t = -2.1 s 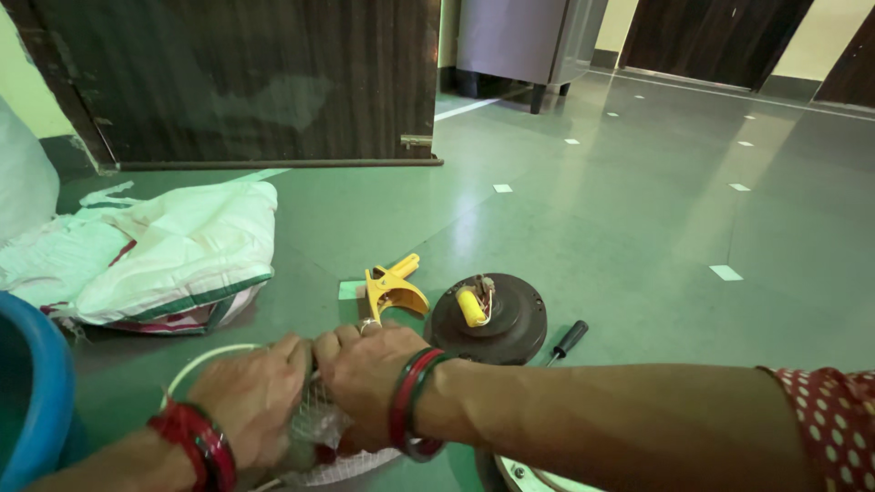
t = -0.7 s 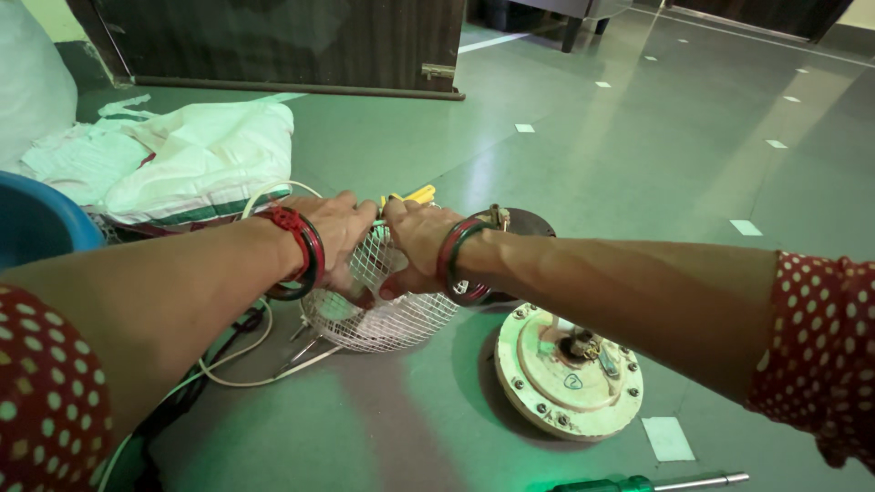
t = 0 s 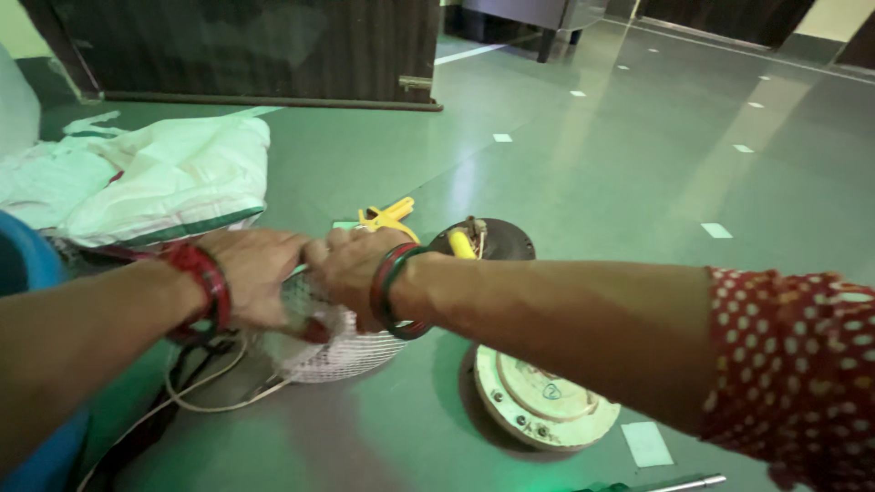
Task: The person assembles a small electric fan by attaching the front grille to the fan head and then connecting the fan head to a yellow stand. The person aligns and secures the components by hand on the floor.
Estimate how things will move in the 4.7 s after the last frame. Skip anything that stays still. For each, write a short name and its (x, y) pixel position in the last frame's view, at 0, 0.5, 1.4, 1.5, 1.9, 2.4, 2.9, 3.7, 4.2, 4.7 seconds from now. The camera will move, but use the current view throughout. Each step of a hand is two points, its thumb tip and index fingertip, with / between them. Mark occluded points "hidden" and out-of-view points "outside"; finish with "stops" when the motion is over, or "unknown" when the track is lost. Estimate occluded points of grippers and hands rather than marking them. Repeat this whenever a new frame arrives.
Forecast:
small white fan head with mesh grille: (328, 325) (301, 324) (321, 306) (319, 306) (322, 305) (340, 304) (359, 302) stops
left hand: (317, 344)/(307, 272) (265, 355)/(244, 285) (310, 340)/(296, 231) (300, 341)/(295, 235) (294, 344)/(285, 252) (318, 329)/(295, 234) (330, 333)/(303, 274) (360, 311)/(341, 248) (312, 315)/(331, 255) (321, 317)/(333, 251)
right hand: (371, 328)/(325, 256) (338, 351)/(287, 261) (366, 321)/(338, 232) (376, 322)/(348, 239) (380, 319)/(346, 243) (381, 325)/(372, 244) (403, 324)/(394, 234) (380, 308)/(391, 236) (401, 308)/(397, 247) (387, 305)/(376, 241)

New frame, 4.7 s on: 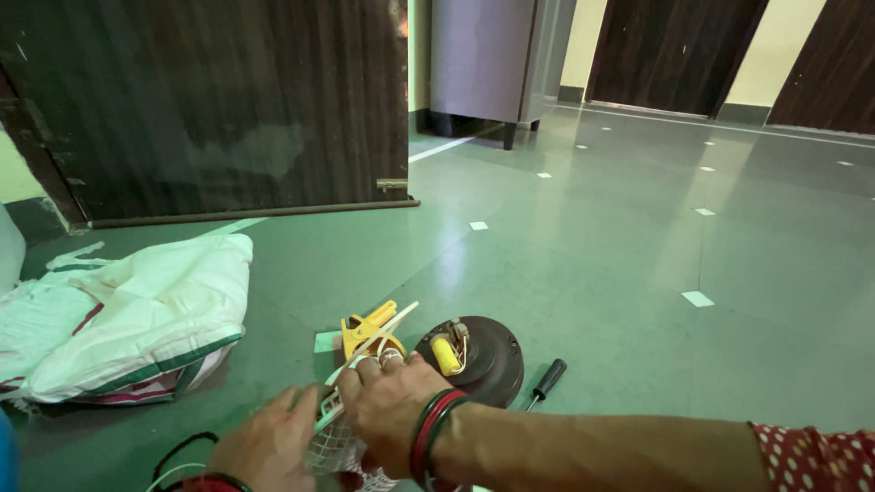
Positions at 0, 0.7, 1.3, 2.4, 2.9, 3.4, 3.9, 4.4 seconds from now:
small white fan head with mesh grille: (342, 444) (353, 439) (360, 444) (327, 417) (338, 432) (341, 460) (372, 456) (370, 443)
left hand: (307, 467)/(318, 387) (358, 472)/(326, 384) (312, 442)/(323, 405) (266, 362)/(262, 369) (277, 398)/(267, 433) (284, 408)/(283, 443) (322, 441)/(280, 439) (327, 440)/(302, 418)
right hand: (376, 455)/(360, 382) (384, 458)/(365, 376) (387, 459)/(374, 384) (353, 391)/(389, 375) (373, 353)/(401, 397) (383, 391)/(411, 421) (404, 407)/(444, 412) (409, 412)/(433, 418)

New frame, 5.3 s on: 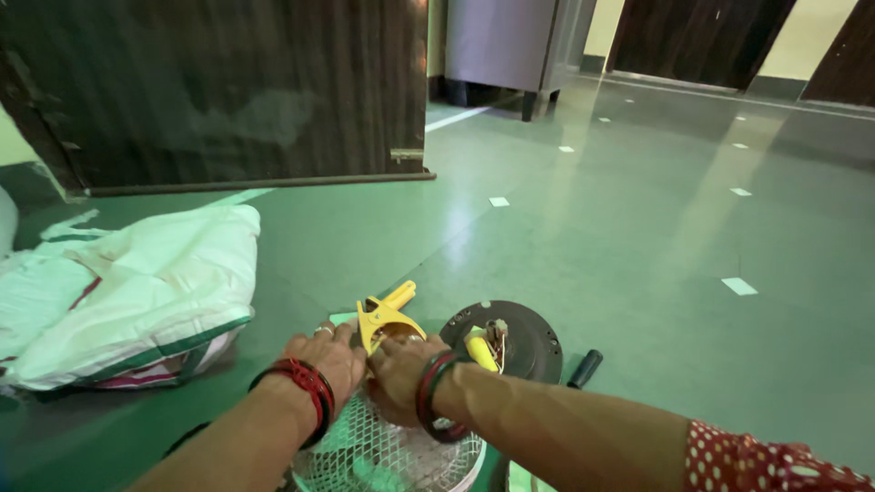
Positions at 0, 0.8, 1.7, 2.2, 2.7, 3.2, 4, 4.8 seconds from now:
small white fan head with mesh grille: (388, 448) (388, 448) (388, 448) (388, 448) (400, 449) (362, 413) (335, 363) (318, 393)
yellow clip-on fan stand: (386, 316) (374, 304) (383, 357) (433, 388) (425, 399) (485, 414) outside outside
left hand: (343, 375)/(347, 359) (366, 333)/(360, 323) (369, 318)/(361, 310) (333, 405)/(321, 385) outside/(434, 462) (354, 457)/(416, 398) (305, 409)/(361, 353) (384, 471)/(371, 471)
right hand: (366, 386)/(378, 366) (373, 364)/(385, 334) (389, 287)/(397, 332) (411, 347)/(413, 372) (420, 369)/(405, 379) (485, 376)/(449, 381) outside/(432, 464) outside/(406, 484)

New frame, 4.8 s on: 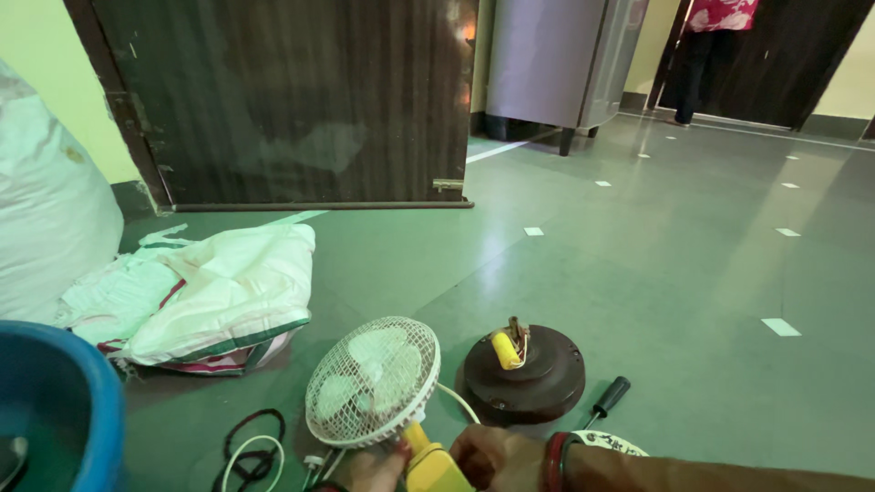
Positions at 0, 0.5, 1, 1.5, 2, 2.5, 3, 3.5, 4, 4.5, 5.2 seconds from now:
small white fan head with mesh grille: (373, 381) (374, 387) (392, 368) (400, 371) (403, 374) (387, 371) (371, 379) stops
yellow clip-on fan stand: (433, 469) (445, 468) (428, 457) (425, 461) (434, 465) (454, 463) (464, 455) (442, 465) (431, 491) (429, 476) (428, 482)
left hand: (427, 452)/(415, 453) (430, 454)/(424, 436) (371, 444)/(369, 410) (385, 459)/(398, 415) (387, 463)/(398, 421) (387, 444)/(378, 422) (415, 396)/(430, 334) (392, 412)/(426, 376) (394, 420)/(424, 383) stops
right hand: outside/(446, 464) (453, 474)/(453, 438) (430, 483)/(447, 445) outside outside (454, 465)/(458, 433) (456, 454)/(463, 415) (427, 491)/(445, 445) outside/(433, 465) outside/(432, 464) outside/(433, 470)

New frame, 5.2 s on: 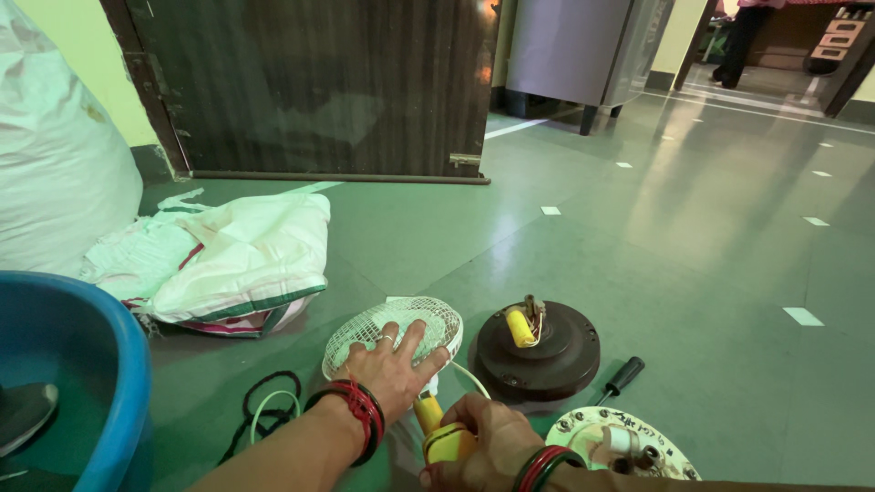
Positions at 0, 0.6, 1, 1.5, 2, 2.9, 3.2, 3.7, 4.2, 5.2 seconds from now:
small white fan head with mesh grille: (392, 342) (395, 339) (388, 336) (383, 341) (382, 341) (378, 342) (376, 343) (380, 345) (385, 339) (370, 364)
yellow clip-on fan stand: (444, 441) (442, 438) (445, 432) (447, 439) (449, 435) (456, 455) (454, 457) (451, 455) (429, 465) outside
left hand: (405, 383)/(444, 351) (421, 389)/(445, 354) (413, 376)/(441, 347) (407, 381)/(436, 343) (409, 373)/(436, 342) (406, 376)/(436, 339) (404, 379)/(435, 340) (401, 382)/(436, 342) (391, 390)/(422, 347) (384, 433)/(388, 434)
right hand: (429, 483)/(448, 431) (426, 475)/(449, 426) (428, 464)/(446, 423) (434, 469)/(455, 413) (430, 471)/(450, 416) (491, 406)/(483, 414) (489, 409)/(482, 413) (479, 412)/(477, 408) (433, 484)/(445, 451) (407, 473)/(411, 446)

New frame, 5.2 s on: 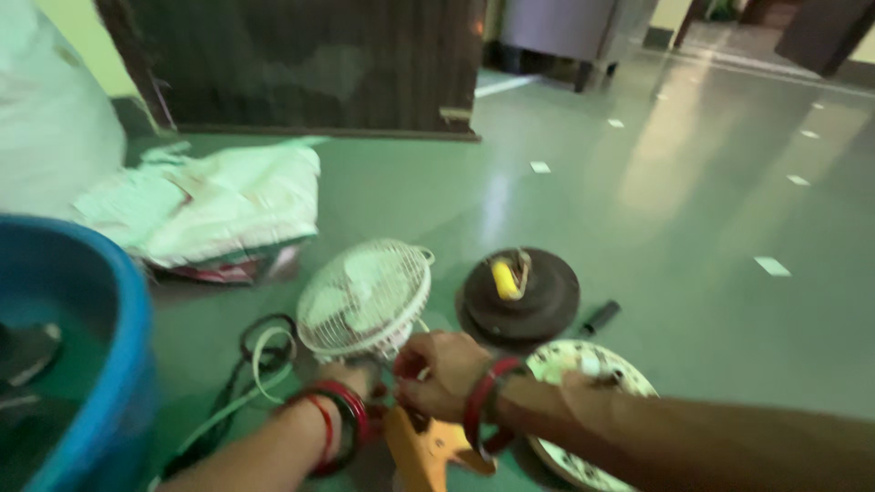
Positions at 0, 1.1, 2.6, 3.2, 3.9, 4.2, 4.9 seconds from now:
small white fan head with mesh grille: (364, 301) (366, 300) (378, 279) (385, 275) (372, 281) stops
yellow clip-on fan stand: (428, 444) (426, 477) (430, 397) (420, 351) (444, 353) (441, 355) (460, 364)
left hand: (377, 363)/(381, 365) (406, 349)/(408, 337) (397, 308)/(401, 321) (390, 298)/(397, 304) (399, 306)/(409, 312) stops
right hand: (398, 390)/(403, 369) outside/(409, 416) (446, 439)/(424, 389) (435, 372)/(423, 345) (452, 381)/(438, 346) (461, 369)/(442, 346) (480, 320)/(457, 329)

